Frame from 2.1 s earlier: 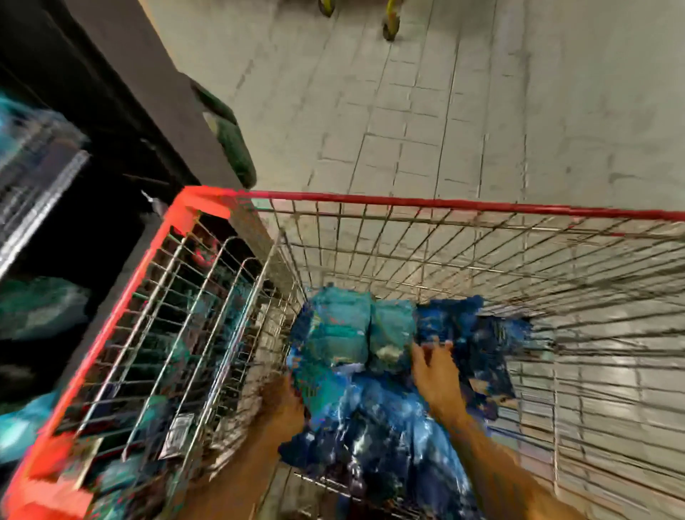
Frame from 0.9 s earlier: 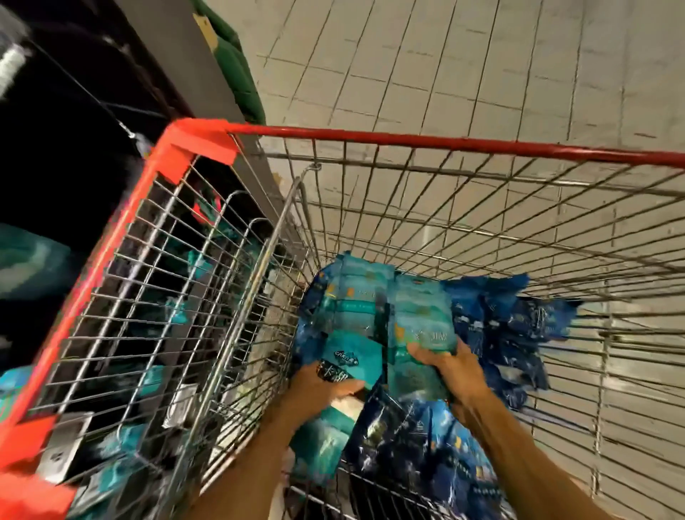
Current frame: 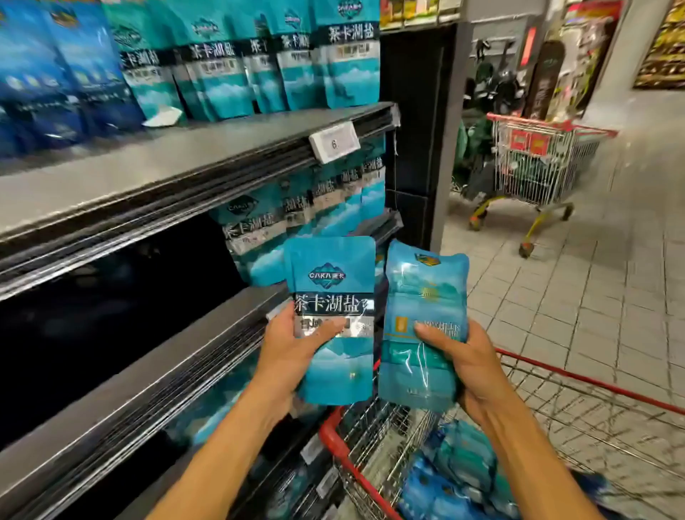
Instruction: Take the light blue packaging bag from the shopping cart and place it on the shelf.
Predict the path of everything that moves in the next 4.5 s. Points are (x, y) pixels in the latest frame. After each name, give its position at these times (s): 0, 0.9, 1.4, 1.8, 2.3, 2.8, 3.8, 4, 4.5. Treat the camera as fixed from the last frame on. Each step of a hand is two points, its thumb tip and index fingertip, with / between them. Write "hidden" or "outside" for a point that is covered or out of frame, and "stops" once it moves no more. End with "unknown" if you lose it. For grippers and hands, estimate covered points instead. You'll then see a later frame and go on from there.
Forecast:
teal salt pouch with black and white label: (333, 319) (207, 268) (224, 259) (222, 257) (218, 265) stops
light blue salt pouch: (424, 326) (364, 331) (340, 337) (308, 343) (186, 374) outside outside outside outside
left hand: (344, 326)/(331, 306) (214, 248)/(191, 242) (226, 237)/(199, 234) (225, 251)/(193, 245) (34, 361)/(56, 339) outside outside outside outside
right hand: (412, 334)/(416, 313) (356, 342)/(361, 316) (333, 349)/(338, 323) (301, 353)/(307, 329) (190, 381)/(196, 351) outside outside outside outside

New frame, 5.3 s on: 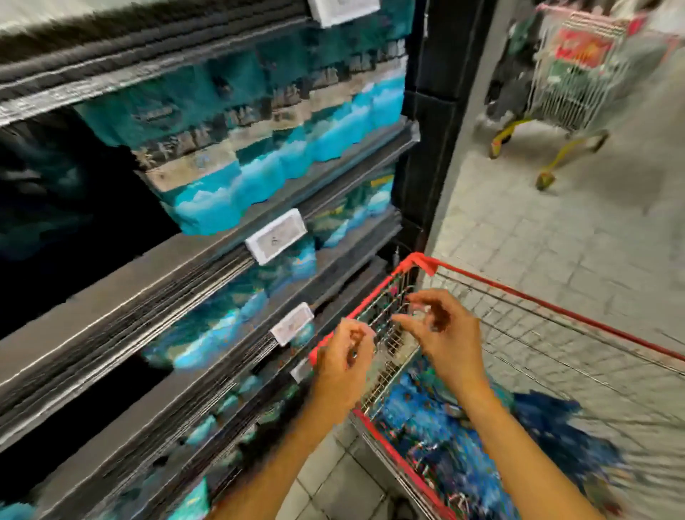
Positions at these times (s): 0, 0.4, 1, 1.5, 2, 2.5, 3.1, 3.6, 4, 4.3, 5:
light blue salt pouch: hidden (472, 361) (461, 379) (461, 380) (476, 349) (315, 316) outside outside outside outside outside
light blue salt pouch: hidden (510, 386) (493, 404) (492, 409) (528, 391) (426, 312) (101, 266) (51, 227) (18, 234) (40, 248) (10, 257)
left hand: (368, 335)/(373, 338) (458, 376)/(460, 380) (474, 389)/(441, 375) (467, 394)/(453, 384) (486, 353)/(464, 339) (317, 316)/(309, 292) outside outside (32, 311)/outside (11, 323)/outside (33, 360)/outside
right hand: (395, 319)/(407, 302) (530, 384)/(527, 390) (487, 399)/(506, 417) (484, 410)/(492, 411) (537, 377)/(540, 380) (426, 311)/(430, 282) (38, 255)/(19, 231) outside outside outside outside

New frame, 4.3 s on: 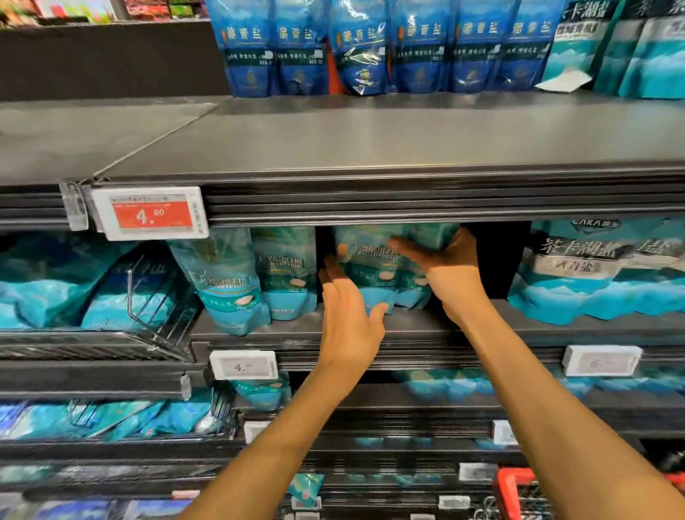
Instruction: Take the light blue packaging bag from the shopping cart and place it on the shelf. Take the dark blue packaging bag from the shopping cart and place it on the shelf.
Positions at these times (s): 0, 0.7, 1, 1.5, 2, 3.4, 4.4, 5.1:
light blue salt pouch: (369, 265) (360, 267) (347, 269) (347, 269) (347, 269) hidden hidden hidden
light blue salt pouch: (426, 263) (415, 262) (400, 261) (405, 265) (408, 267) hidden hidden hidden
left hand: (384, 298)/(353, 288) (390, 331)/(341, 293) (385, 338)/(337, 301) (379, 337)/(326, 301) (379, 335)/(330, 300) outside outside outside
right hand: (388, 242)/(403, 227) (369, 276)/(390, 256) (355, 272)/(362, 246) (374, 249)/(377, 247) (394, 272)/(401, 279) outside outside outside

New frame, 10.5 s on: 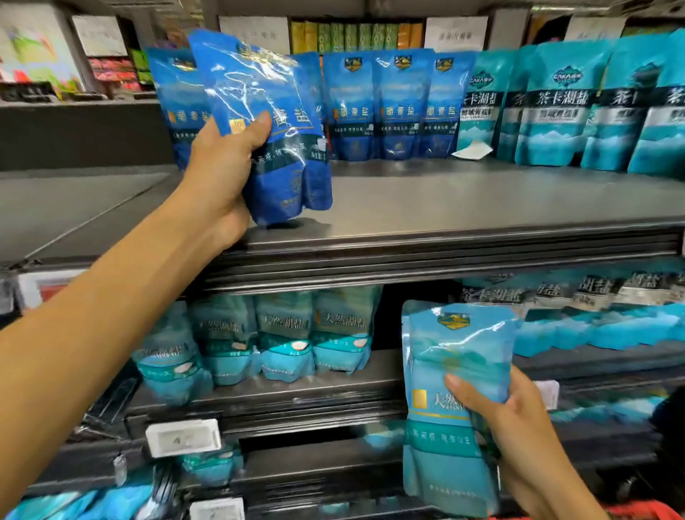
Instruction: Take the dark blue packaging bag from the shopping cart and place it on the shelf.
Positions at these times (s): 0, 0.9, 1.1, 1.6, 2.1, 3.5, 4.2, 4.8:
light blue salt pouch: (455, 405) (404, 323) (398, 321) (396, 320) (390, 319) stops
dark blue salt pouch: (268, 129) (276, 307) (276, 341) (261, 335) (256, 300) (225, 46) (240, 54) (250, 49)
left hand: (270, 122)/(267, 105) (298, 337)/(291, 287) (280, 372)/(270, 328) (267, 377)/(257, 328) (277, 333)/(270, 283) (240, 143)/(231, 117) (249, 109)/(250, 108) (270, 124)/(249, 89)
right hand: (446, 384)/(446, 358) (395, 291)/(413, 266) (382, 301)/(386, 285) (376, 329)/(392, 333) (434, 342)/(423, 348) (227, 56)/(245, 59) (246, 73)/(269, 76) (248, 67)/(267, 63)

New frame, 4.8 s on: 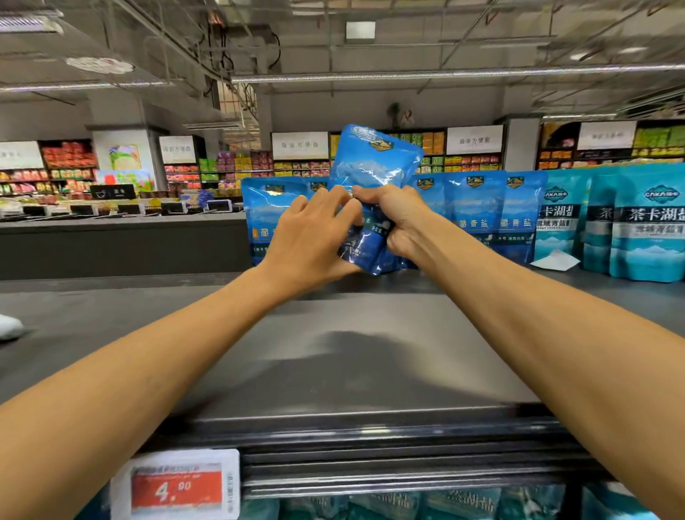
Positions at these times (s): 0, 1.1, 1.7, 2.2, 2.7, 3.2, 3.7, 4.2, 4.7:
dark blue salt pouch: (371, 197) (334, 228) (333, 226) (328, 225) (328, 225) hidden hidden hidden hidden
left hand: (370, 255)/(349, 221) (287, 245)/(284, 250) (288, 247)/(286, 252) (290, 244)/(289, 247) (461, 212)/(466, 220) outside unknown
right hand: (346, 200)/(359, 193) (341, 270)/(362, 262) (332, 258)/(359, 253) (346, 253)/(375, 243) (511, 217)/(511, 224) unknown

